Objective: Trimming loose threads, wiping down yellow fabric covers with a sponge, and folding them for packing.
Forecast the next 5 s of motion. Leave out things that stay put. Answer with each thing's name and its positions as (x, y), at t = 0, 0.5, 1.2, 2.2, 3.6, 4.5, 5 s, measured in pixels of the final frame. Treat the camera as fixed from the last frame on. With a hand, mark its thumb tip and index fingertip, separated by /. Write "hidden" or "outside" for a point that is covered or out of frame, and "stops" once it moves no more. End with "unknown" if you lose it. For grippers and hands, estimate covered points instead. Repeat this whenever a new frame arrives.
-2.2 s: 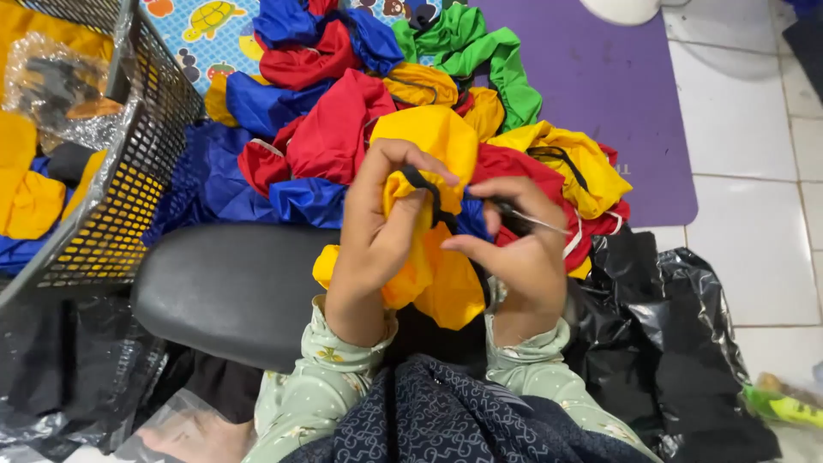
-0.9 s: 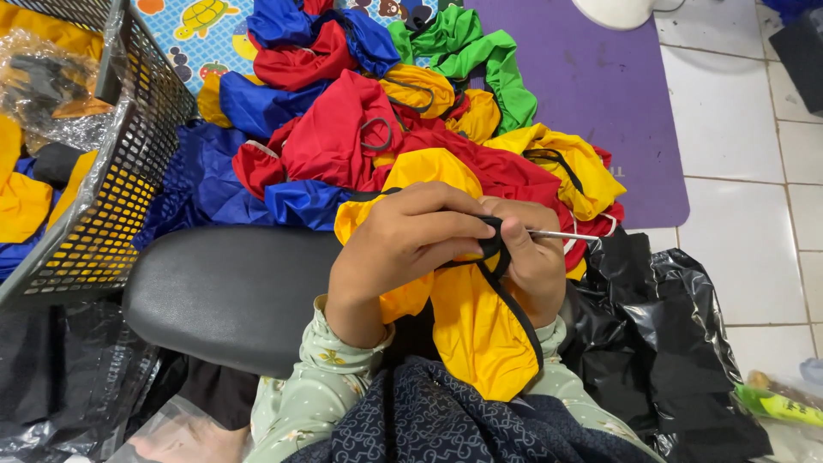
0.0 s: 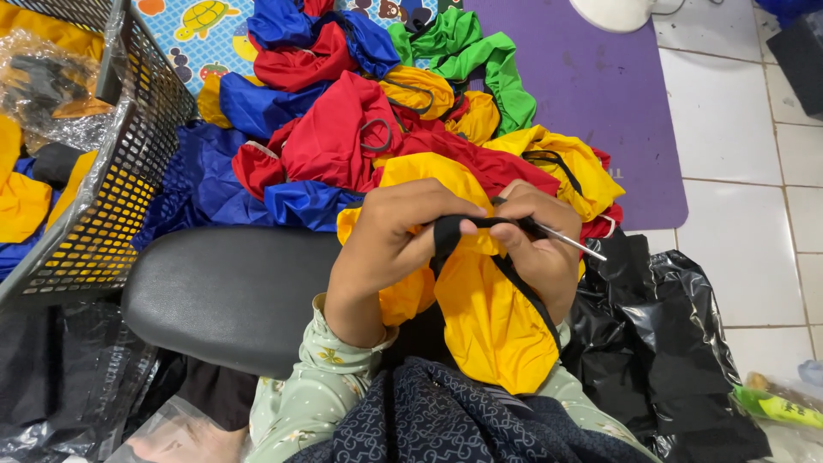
yellow fabric cover with black elastic trim: (460, 270) (457, 253) (395, 195) (381, 195) (389, 196) (388, 198) (394, 193)
black-handled scissors: (543, 229) (665, 151) (496, 229) (487, 220) stops
left hand: (470, 226)/(482, 218) (432, 179)/(442, 147) (437, 191)/(422, 144) (446, 202)/(433, 141) (443, 191)/(433, 146) (455, 189)/(448, 141) (454, 197)/(433, 142)
right hand: (487, 222)/(489, 228) (596, 194)/(689, 132) (454, 269)/(511, 214) (483, 250)/(501, 210) (482, 244)/(496, 215) (477, 229)/(496, 214) (473, 234)/(498, 220)

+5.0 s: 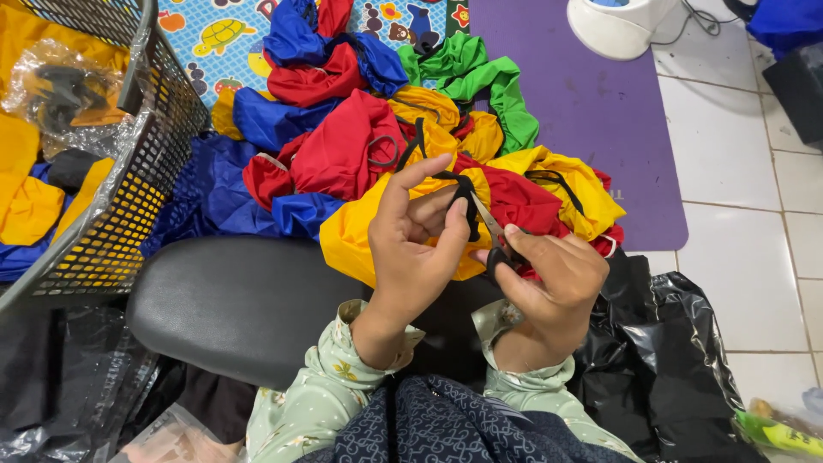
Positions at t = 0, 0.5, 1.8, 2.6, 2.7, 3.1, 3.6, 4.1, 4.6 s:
yellow fabric cover with black elastic trim: (405, 206) (408, 205) (427, 263) (428, 168) (427, 172) (356, 234) (439, 209) (450, 254) (420, 240)
black-handled scissors: (495, 231) (497, 232) (540, 202) (619, 175) (637, 174) (548, 214) (648, 192) (688, 215) (573, 226)
left hand: (463, 211)/(445, 158) (473, 218)/(453, 162) (424, 228)/(445, 176) (347, 172)/(375, 197) (313, 161)/(332, 160) (499, 240)/(507, 200) (353, 192)/(352, 184) (333, 203)/(339, 202) (457, 238)/(482, 216)
right hand: (479, 248)/(504, 235) (488, 251)/(506, 233) (495, 233)/(522, 189) (596, 170)/(627, 162) (619, 176)/(646, 172) (517, 205)/(567, 195) (599, 199)/(647, 188) (658, 252)/(668, 202) (506, 231)/(553, 195)

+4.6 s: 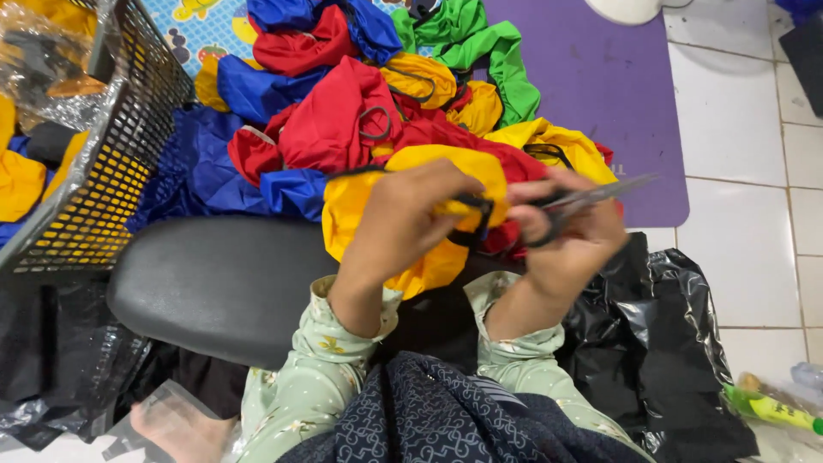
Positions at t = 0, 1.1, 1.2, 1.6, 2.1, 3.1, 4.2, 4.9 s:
yellow fabric cover with black elastic trim: (418, 216) (435, 202) (445, 207) (460, 201) (445, 189) (442, 202) (433, 217) (435, 215)
black-handled scissors: (576, 202) (595, 216) (592, 216) (576, 234) (598, 234) (518, 245) (484, 253) (504, 253)
left hand: (456, 214)/(482, 190) (368, 155)/(358, 149) (406, 162)/(364, 111) (453, 204)/(457, 192) (454, 178)/(447, 220) (452, 213)/(459, 224) (448, 228)/(450, 220) (439, 219)/(442, 212)
right hand: (506, 208)/(556, 170) (521, 242)/(555, 214) (525, 238)/(562, 211) (512, 235)/(558, 213) (531, 209)/(584, 205) (466, 275)/(497, 217) (461, 258)/(478, 232) (464, 250)/(489, 228)

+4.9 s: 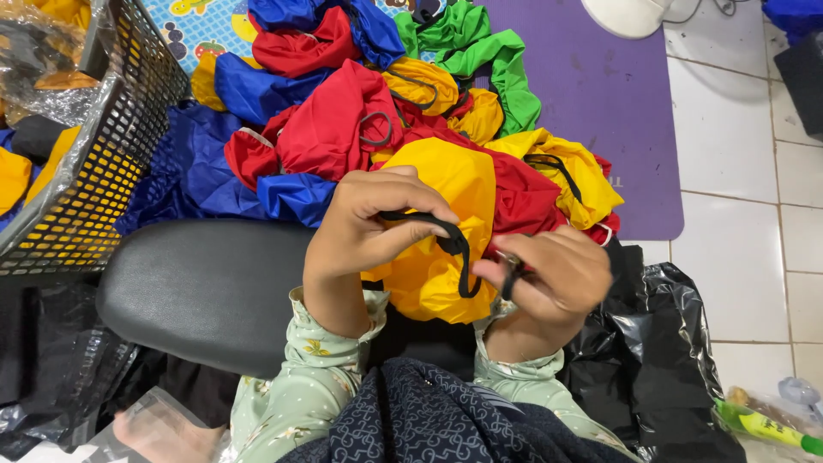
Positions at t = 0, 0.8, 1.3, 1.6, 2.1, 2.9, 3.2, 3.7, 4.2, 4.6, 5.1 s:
yellow fabric cover with black elastic trim: (440, 225) (428, 220) (436, 251) (421, 231) (403, 221) (408, 223) (408, 223) (407, 221) (404, 212) (406, 216) (404, 209)
black-handled scissors: (509, 266) (492, 255) (544, 173) (542, 177) (510, 241) (495, 229) (493, 230) (492, 228) (489, 232) (498, 231) (491, 232)
left hand: (444, 229)/(447, 222) (441, 198)/(434, 215) (457, 223)/(447, 204) (462, 229)/(475, 208) (447, 222)/(457, 198) (449, 214)/(456, 186) (450, 219)/(455, 190) (443, 217)/(455, 190) (448, 223)/(462, 190) (449, 224)/(463, 191) (452, 223)/(469, 176)
right hand: (468, 261)/(495, 240) (448, 252)/(480, 227) (540, 190)/(529, 169) (530, 194)/(528, 175) (465, 250)/(496, 214) (476, 229)/(492, 210) (480, 229)/(492, 220) (469, 227)/(487, 212) (470, 239)/(487, 223) (470, 228)/(492, 218) (461, 242)/(488, 226)

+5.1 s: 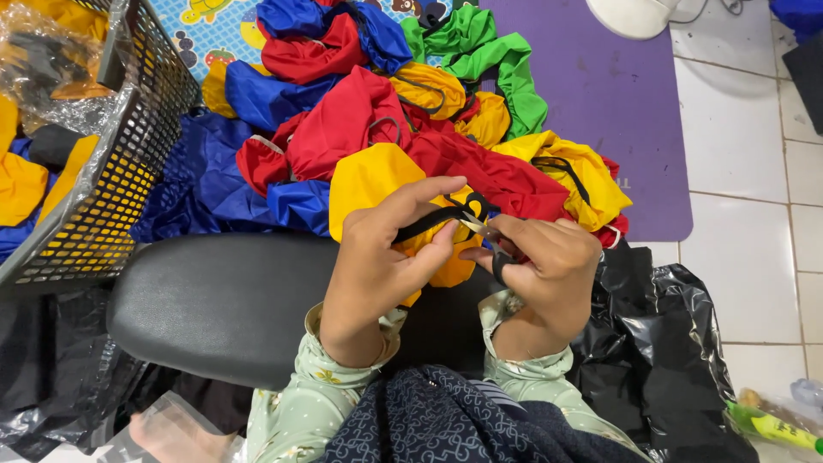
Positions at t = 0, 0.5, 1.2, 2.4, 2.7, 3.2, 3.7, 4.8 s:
yellow fabric cover with black elastic trim: (401, 216) (407, 225) (415, 234) (408, 231) (410, 231) (412, 231) (416, 231) (424, 234)
black-handled scissors: (490, 235) (511, 240) (498, 234) (490, 231) (493, 233) (493, 234) (493, 238) (556, 294)
left hand: (450, 228)/(463, 181) (459, 235)/(467, 190) (445, 227)/(442, 181) (444, 221)/(446, 173) (444, 224)/(445, 175) (452, 228)/(455, 173) (457, 234)/(465, 169) (473, 239)/(479, 178)
right hand: (460, 246)/(486, 230) (469, 234)/(501, 223) (468, 230)/(497, 222) (462, 231)/(490, 224) (479, 231)/(492, 226) (472, 234)/(490, 228) (463, 246)/(492, 228) (529, 301)/(578, 298)

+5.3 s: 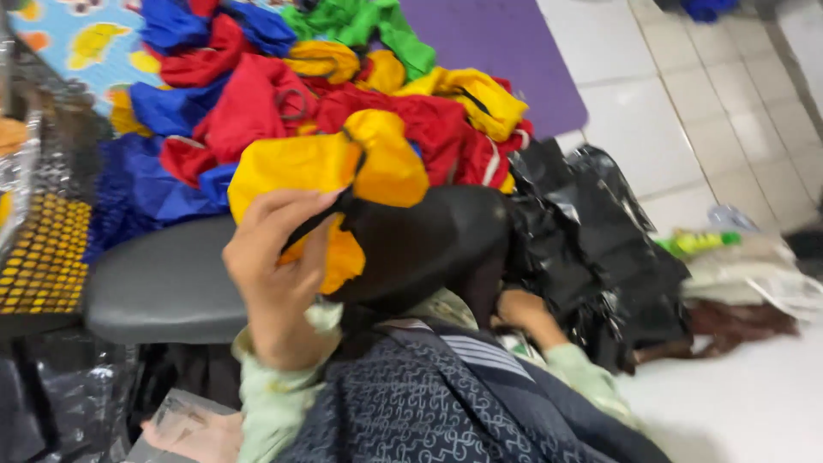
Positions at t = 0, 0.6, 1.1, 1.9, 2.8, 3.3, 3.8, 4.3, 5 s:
yellow fabric cover with black elastic trim: (328, 180) (355, 225) (328, 273) (257, 303) (376, 267) (305, 209) (309, 141) (311, 181) (307, 298)
left hand: (323, 201)/(331, 198) (326, 300)/(341, 297) (366, 364)/(391, 352) (289, 367)/(296, 339) (183, 441)/(178, 408) (76, 271)/(48, 229) (103, 269)/(92, 247) (34, 213)/(76, 228) (60, 344)/(69, 357)
right hand: (496, 315)/(509, 313) (517, 332)/(515, 328) (363, 273)/(359, 239) (357, 365)/(356, 351) (544, 171)/(531, 154) (537, 173)/(524, 156) (531, 184)/(535, 168) (524, 100)/(494, 116) (488, 220)/(481, 211)

